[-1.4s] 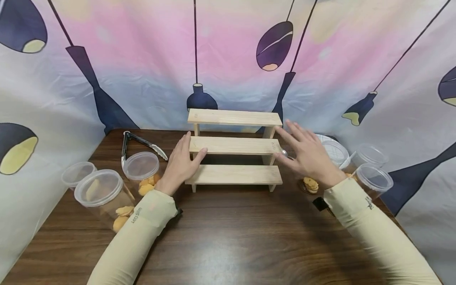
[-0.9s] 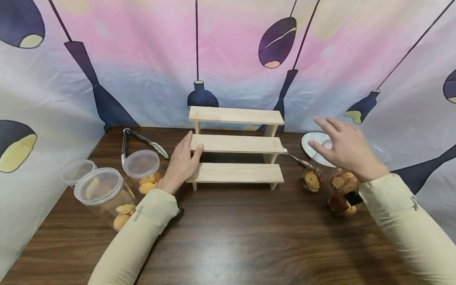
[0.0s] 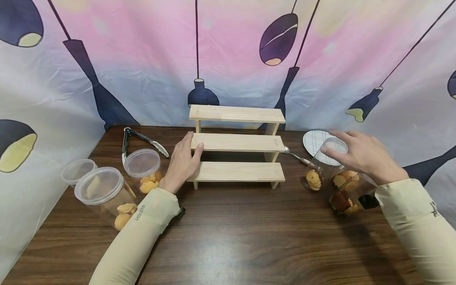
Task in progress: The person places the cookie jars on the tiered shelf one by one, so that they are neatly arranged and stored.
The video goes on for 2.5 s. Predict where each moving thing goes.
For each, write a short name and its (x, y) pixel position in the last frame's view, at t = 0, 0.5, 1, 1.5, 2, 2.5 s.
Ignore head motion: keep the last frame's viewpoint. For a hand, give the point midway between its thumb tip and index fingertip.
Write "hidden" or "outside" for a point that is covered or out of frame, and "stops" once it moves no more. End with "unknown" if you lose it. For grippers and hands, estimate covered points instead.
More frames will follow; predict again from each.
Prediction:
tall clear jar with golden cookies: (323, 164) (323, 164) (324, 165) (324, 164) (324, 146) (314, 108)
right hand: (321, 139) (321, 143) (320, 144) (319, 142) (318, 123) (311, 78)

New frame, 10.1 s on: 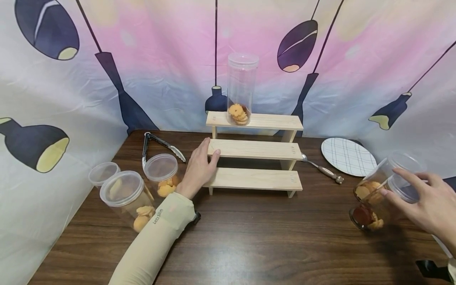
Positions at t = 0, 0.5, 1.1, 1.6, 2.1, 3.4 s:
tall clear jar with chocolate and golden cookies: (385, 202) (385, 202) (385, 197) (386, 188) (377, 158) (313, 92)
right hand: (385, 177) (385, 178) (387, 171) (388, 160) (382, 129) (308, 58)

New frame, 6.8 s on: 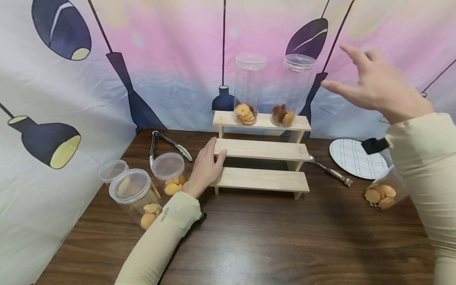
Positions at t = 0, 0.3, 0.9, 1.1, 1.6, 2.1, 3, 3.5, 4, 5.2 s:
medium clear jar with round orange cookies: (391, 187) (391, 187) (391, 187) (391, 187) (391, 187) (399, 181) (398, 181) (398, 182) (398, 181) (373, 148)
right hand: (331, 63) (372, 89) (415, 135) (414, 143) (408, 148) (409, 152) (405, 155) (405, 155) (404, 154) (376, 116)

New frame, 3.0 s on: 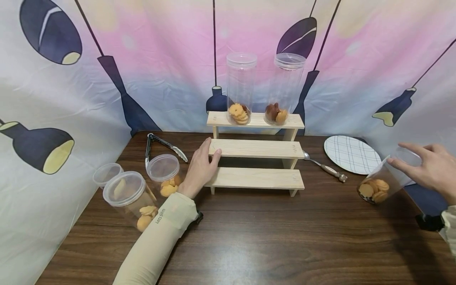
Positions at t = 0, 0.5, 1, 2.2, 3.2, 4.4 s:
medium clear jar with round orange cookies: (389, 175) (389, 176) (389, 175) (363, 143) (294, 123) (238, 122)
right hand: (395, 149) (396, 149) (395, 149) (365, 112) (284, 89) (221, 97)

